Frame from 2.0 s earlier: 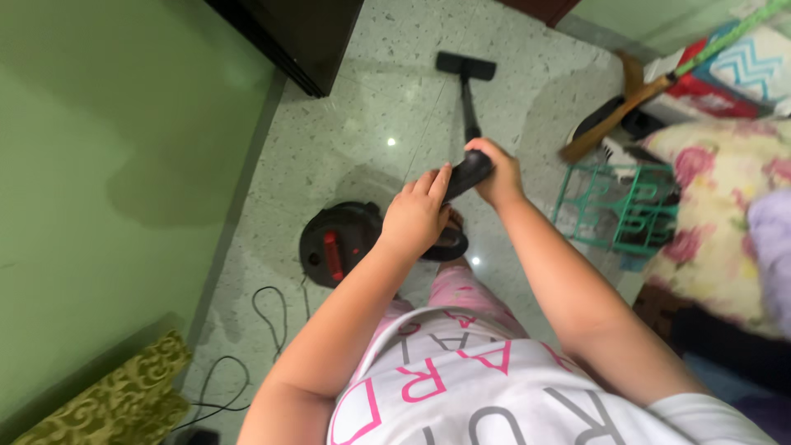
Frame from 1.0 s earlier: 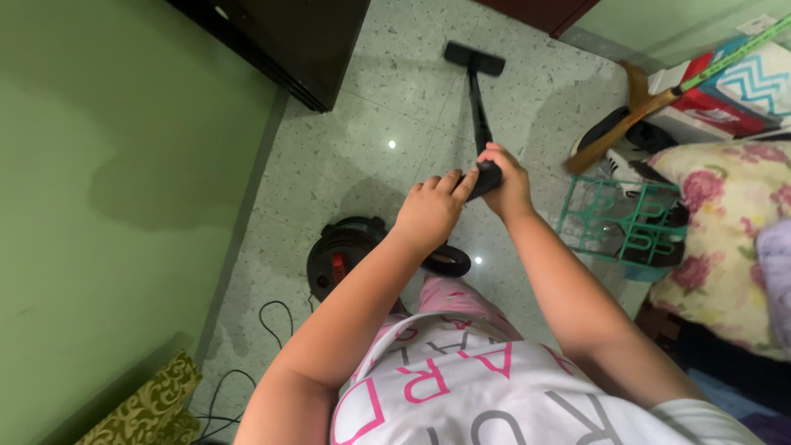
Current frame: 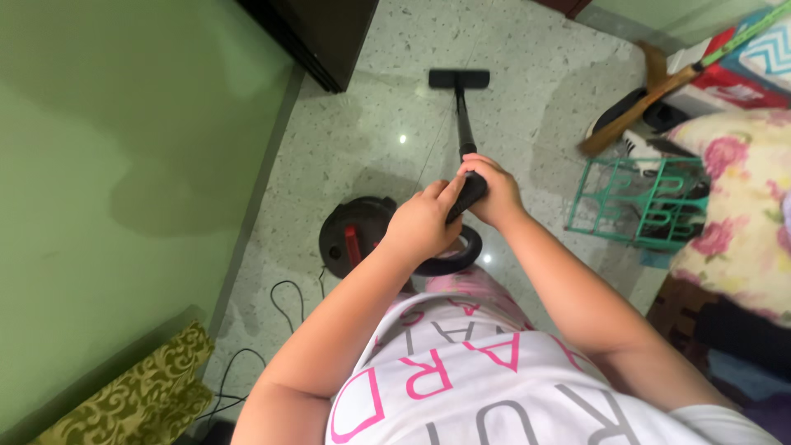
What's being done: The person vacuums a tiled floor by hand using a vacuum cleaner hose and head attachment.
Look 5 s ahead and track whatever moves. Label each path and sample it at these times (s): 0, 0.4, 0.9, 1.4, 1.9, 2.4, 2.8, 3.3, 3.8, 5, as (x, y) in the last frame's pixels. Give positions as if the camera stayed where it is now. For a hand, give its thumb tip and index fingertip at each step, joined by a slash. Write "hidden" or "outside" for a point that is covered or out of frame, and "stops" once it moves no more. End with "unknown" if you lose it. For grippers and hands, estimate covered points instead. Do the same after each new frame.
black vacuum hose and wand with floor head: (467, 142) (462, 204) (480, 67) (467, 14) (451, 145) (442, 168) (415, 93) (452, 161) (448, 122) (443, 182)
left hand: (458, 221)/(462, 173) (474, 272)/(483, 223) (483, 151)/(486, 97) (447, 124)/(435, 69) (465, 229)/(454, 181) (467, 242)/(444, 191) (463, 176)/(427, 133) (464, 245)/(460, 186) (450, 205)/(464, 153) (426, 259)/(423, 217)
right hand: (461, 185)/(463, 169) (471, 223)/(475, 204) (483, 109)/(487, 98) (463, 71)/(466, 52) (455, 189)/(450, 169) (444, 186)/(451, 166) (439, 130)/(428, 112) (470, 190)/(467, 164) (457, 157)/(461, 136) (439, 200)/(452, 187)

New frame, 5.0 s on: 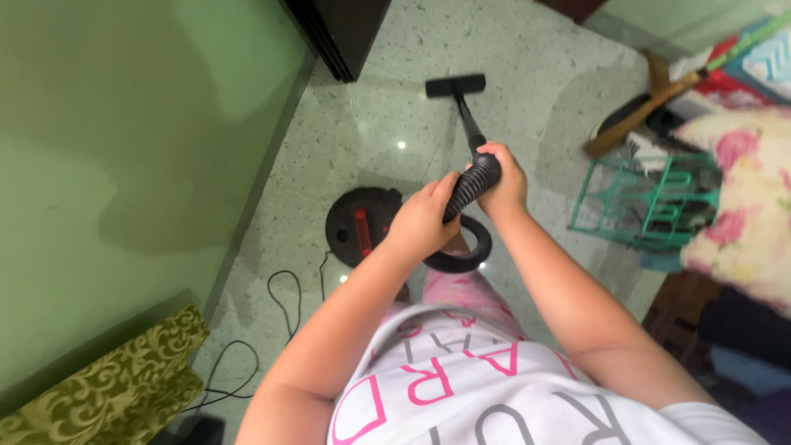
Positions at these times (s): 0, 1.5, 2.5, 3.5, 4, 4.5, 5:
black vacuum hose and wand with floor head: (477, 142) (561, 70) (540, 225) (625, 137) (578, 262) (600, 230) (679, 128)
left hand: (457, 218)/(458, 174) (498, 169)/(511, 124) (496, 278)/(522, 248) (555, 224)/(573, 175) (523, 327)/(551, 285) (552, 289)/(582, 253) (594, 215)/(618, 169)
right hand: (467, 165)/(482, 152) (532, 117)/(544, 100) (515, 260)/(530, 239) (600, 172)/(606, 157) (547, 288)/(562, 272) (569, 257)/(585, 245) (646, 161)/(656, 145)

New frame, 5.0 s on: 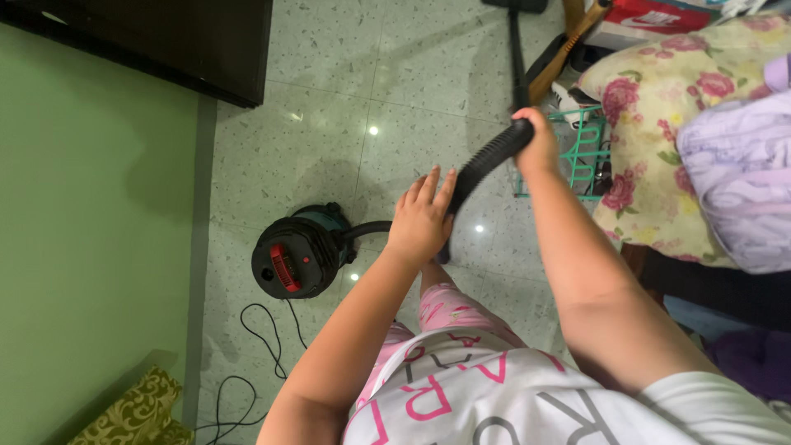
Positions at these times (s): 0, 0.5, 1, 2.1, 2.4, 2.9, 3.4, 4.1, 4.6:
black vacuum hose and wand with floor head: (520, 101) (489, 168) (399, 388) (459, 297) (421, 413) outside (474, 380) (424, 444) outside
left hand: (449, 220)/(452, 171) (452, 265)/(444, 214) (359, 442)/(368, 403) (428, 368)/(422, 332) (407, 443)/(404, 415) outside (440, 432)/(456, 412) outside outside
right hand: (515, 135)/(517, 117) (480, 200)/(479, 185) (400, 382)/(397, 366) (444, 321)/(446, 314) (413, 411)/(414, 403) outside (458, 390)/(465, 388) (420, 432)/(418, 430) outside

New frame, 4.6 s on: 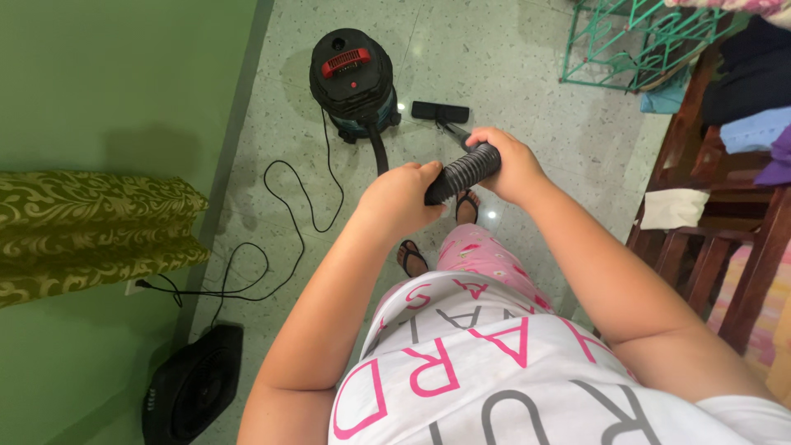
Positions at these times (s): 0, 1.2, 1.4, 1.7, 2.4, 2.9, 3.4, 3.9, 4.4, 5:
black vacuum hose and wand with floor head: (467, 140) (497, 29) (485, 89) (455, 176) (474, 162) (493, 105) (470, 204) (460, 278) (529, 171) (534, 162)
left hand: (440, 212)/(435, 181) (469, 121)/(451, 85) (456, 176)/(434, 154) (424, 258)/(399, 242) (448, 226)/(437, 204) (480, 171)/(482, 139) (447, 263)/(455, 233) (450, 339)/(462, 310) (512, 225)/(534, 201) (495, 232)/(524, 190)
right hand: (473, 176)/(474, 144) (493, 83)/(494, 60) (479, 134)/(481, 112) (444, 209)/(445, 190) (461, 200)/(467, 184) (481, 162)/(480, 143) (455, 251)/(450, 223) (450, 314)/(455, 285) (508, 206)/(521, 192) (513, 196)/(525, 179)

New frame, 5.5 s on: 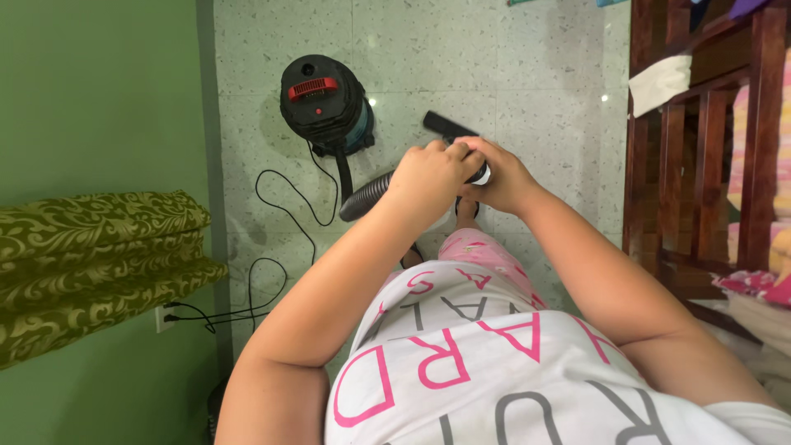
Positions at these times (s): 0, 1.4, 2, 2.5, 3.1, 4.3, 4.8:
black vacuum hose and wand with floor head: (477, 171) (499, 76) (451, 112) outside (425, 2) (364, 50) outside
left hand: (454, 190)/(475, 156) (485, 146)/(476, 104) (446, 172)/(445, 137) (477, 63)/(469, 26) (440, 71)/(416, 55) (383, 102)/(367, 77) (386, 16)/outside
right hand: (458, 192)/(461, 148) (494, 129)/(493, 103) (463, 158)/(460, 132) (481, 50)/(476, 30) (440, 59)/(428, 37) (405, 89)/(385, 67) (381, 7)/outside

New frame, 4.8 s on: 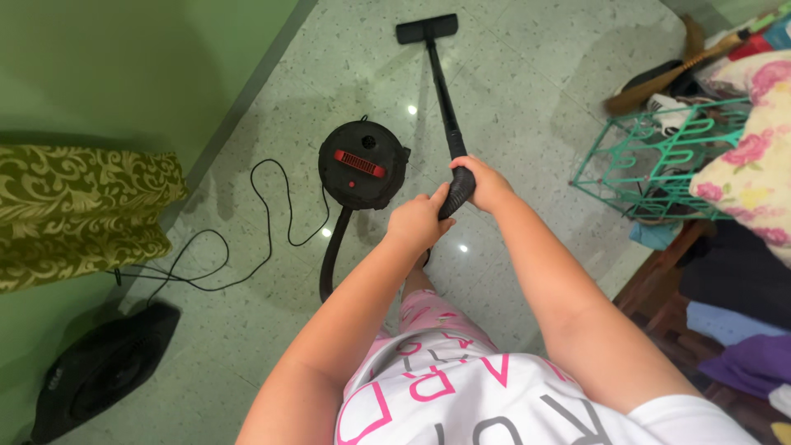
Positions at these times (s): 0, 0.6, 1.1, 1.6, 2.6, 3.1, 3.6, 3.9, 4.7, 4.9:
black vacuum hose and wand with floor head: (456, 145) (445, 180) (440, 102) (403, 14) (405, 133) (357, 67) (398, 130) (396, 147) (362, 84) (406, 116)
left hand: (452, 225)/(447, 183) (456, 265)/(440, 210) (474, 179)/(450, 128) (436, 103)/(407, 62) (451, 206)/(425, 177) (393, 137)/(363, 98) (447, 193)/(418, 155) (441, 208)/(408, 172) (393, 154)/(371, 112) (410, 182)/(409, 138)
right hand: (458, 190)/(453, 168) (454, 206)/(454, 182) (460, 137)/(454, 112) (419, 61)/(412, 34) (433, 157)/(421, 134) (385, 103)/(375, 78) (423, 145)/(411, 124) (418, 161)/(402, 142) (389, 111)/(378, 86) (426, 142)/(423, 114)

